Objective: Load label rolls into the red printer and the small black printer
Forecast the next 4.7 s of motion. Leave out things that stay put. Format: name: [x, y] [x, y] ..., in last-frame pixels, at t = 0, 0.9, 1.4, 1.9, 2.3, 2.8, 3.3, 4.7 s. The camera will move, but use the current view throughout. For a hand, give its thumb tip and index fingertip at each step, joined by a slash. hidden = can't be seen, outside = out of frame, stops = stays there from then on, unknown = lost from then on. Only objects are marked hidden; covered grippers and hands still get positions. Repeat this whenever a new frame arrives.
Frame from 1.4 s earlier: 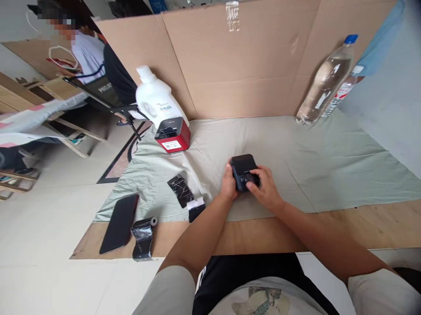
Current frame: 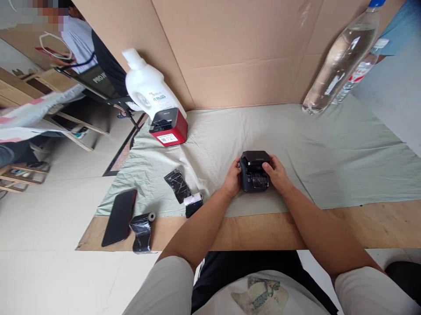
small black printer: [255, 173] [257, 183] [256, 184] [255, 185] [253, 186] [253, 185] [257, 187] [258, 186]
white label roll with black tail: [193, 202] [193, 202] [193, 202] [193, 202] [195, 201] [196, 200] [256, 181] hidden
black marbled label roll: [259, 180] [258, 179] [258, 179] [257, 177] [195, 198] [183, 207] [172, 215] [172, 215]
left hand: [243, 163]/[244, 157] [254, 174]/[257, 171] [253, 175]/[255, 175] [258, 177]/[261, 168] [200, 192]/[201, 183] [194, 201]/[197, 193] [256, 185]/[256, 180] [257, 191]/[254, 169]
right hand: [261, 163]/[261, 155] [260, 162]/[261, 168] [259, 163]/[260, 167] [260, 162]/[261, 168] [259, 163]/[260, 168] [259, 163]/[260, 167] stops

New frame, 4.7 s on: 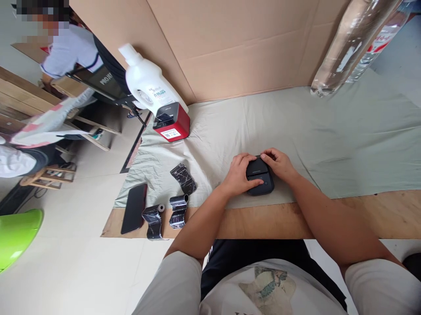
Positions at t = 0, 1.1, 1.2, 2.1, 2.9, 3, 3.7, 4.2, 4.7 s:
left hand: [261, 182]/[257, 159] [247, 166]/[249, 158] [247, 166]/[249, 158] [256, 173]/[256, 174] [256, 173]/[255, 176] [257, 176]/[255, 178] [260, 191]/[256, 185] [254, 168]/[247, 168] [258, 177]/[251, 158]
right hand: [261, 155]/[261, 156] [265, 176]/[262, 175] [264, 173]/[263, 175] [263, 176]/[261, 172] [261, 174]/[261, 174] [260, 174]/[261, 175] [261, 185]/[260, 187] [258, 165]/[265, 165] [259, 176]/[260, 163]

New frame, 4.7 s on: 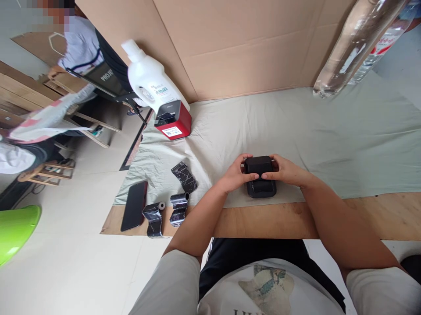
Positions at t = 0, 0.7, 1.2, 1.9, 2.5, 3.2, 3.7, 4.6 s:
small black printer: [261, 177] [290, 129] [305, 122] [326, 112] stops
red printer with black lid: [173, 121] [173, 121] [173, 121] [173, 121] [181, 120] [250, 148] [252, 149] [252, 152]
left hand: [259, 176]/[253, 157] [253, 161]/[248, 168] [253, 163]/[249, 168] [213, 127]/[200, 121] [187, 116]/[157, 110] [266, 160]/[232, 140] [232, 151]/[229, 141] [245, 136]/[254, 135]
right hand: [260, 175]/[261, 162] [293, 117]/[292, 123] unknown

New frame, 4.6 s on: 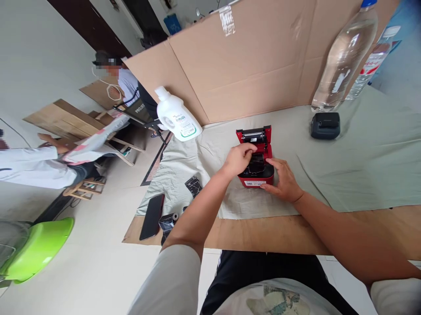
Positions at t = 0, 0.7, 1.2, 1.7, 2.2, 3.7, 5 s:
black marbled label roll with white core: [168, 223] [168, 223] [168, 223] [171, 222] [228, 192] [255, 171] hidden
black marbled label roll with white core: [255, 162] [238, 154] [178, 191] [177, 188] stops
left hand: [248, 152]/[256, 150] [236, 159]/[237, 149] [184, 191]/[182, 183] [168, 225]/[173, 217] [230, 196]/[237, 189] [238, 146]/[244, 138] [250, 172]/[245, 162]
right hand: [260, 185]/[266, 160] [262, 183]/[266, 161] [261, 182]/[264, 162] [262, 182]/[264, 162] [262, 182]/[265, 161] [264, 181]/[257, 176] [275, 166]/[268, 162]

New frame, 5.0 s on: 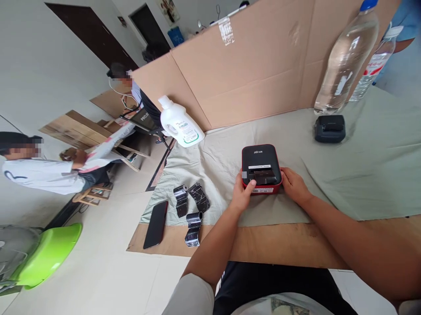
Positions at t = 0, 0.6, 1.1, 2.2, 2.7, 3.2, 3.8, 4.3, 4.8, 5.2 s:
small black printer: [330, 129] [330, 129] [330, 129] [310, 130] [249, 171] [255, 173] [257, 174] [264, 183] [263, 191] [263, 190]
red printer with black lid: [261, 169] [198, 142] [188, 149] stops
left hand: [253, 179]/[248, 168] [185, 143]/[194, 144] unknown
right hand: [279, 172]/[272, 168] [269, 184]/[263, 178] [268, 184]/[262, 181] [303, 138]/[321, 124] [250, 178]/[258, 162] [254, 178]/[262, 160] [259, 175]/[262, 157] [276, 159]/[269, 163] [265, 167]/[263, 168] [266, 166]/[265, 170]

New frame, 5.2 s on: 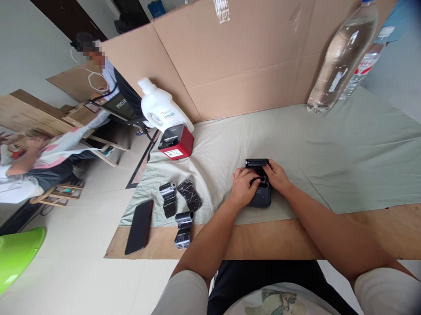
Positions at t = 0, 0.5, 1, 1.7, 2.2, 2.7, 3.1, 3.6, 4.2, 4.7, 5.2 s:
small black printer: [260, 187] [260, 188] [258, 187] [258, 186] [259, 190] [258, 188] [257, 188] [258, 189] [255, 189] [279, 154] hidden
white label roll with black tail: [262, 181] [260, 180] [221, 194] [171, 226] [159, 224] stops
black marbled label roll: [184, 223] [184, 223] [184, 223] [184, 223] [255, 191] [258, 182] [257, 187] [257, 187] [257, 187] hidden hidden
left hand: [261, 178]/[262, 180] [259, 176]/[260, 177] [216, 177]/[212, 176] [173, 223]/[175, 214] [247, 194]/[249, 186] [254, 182]/[258, 176] [241, 168]/[243, 168] [255, 176]/[251, 171] [255, 184]/[249, 166] [246, 168]/[244, 174] [248, 173]/[248, 176]
right hand: [261, 162]/[260, 166] [261, 162]/[259, 165] [261, 163]/[259, 165] [261, 163]/[260, 166] [263, 161]/[259, 166] [262, 161]/[259, 166] [264, 162]/[256, 162] [256, 170]/[261, 174] [255, 189]/[252, 169] [278, 139]/[280, 143] unknown

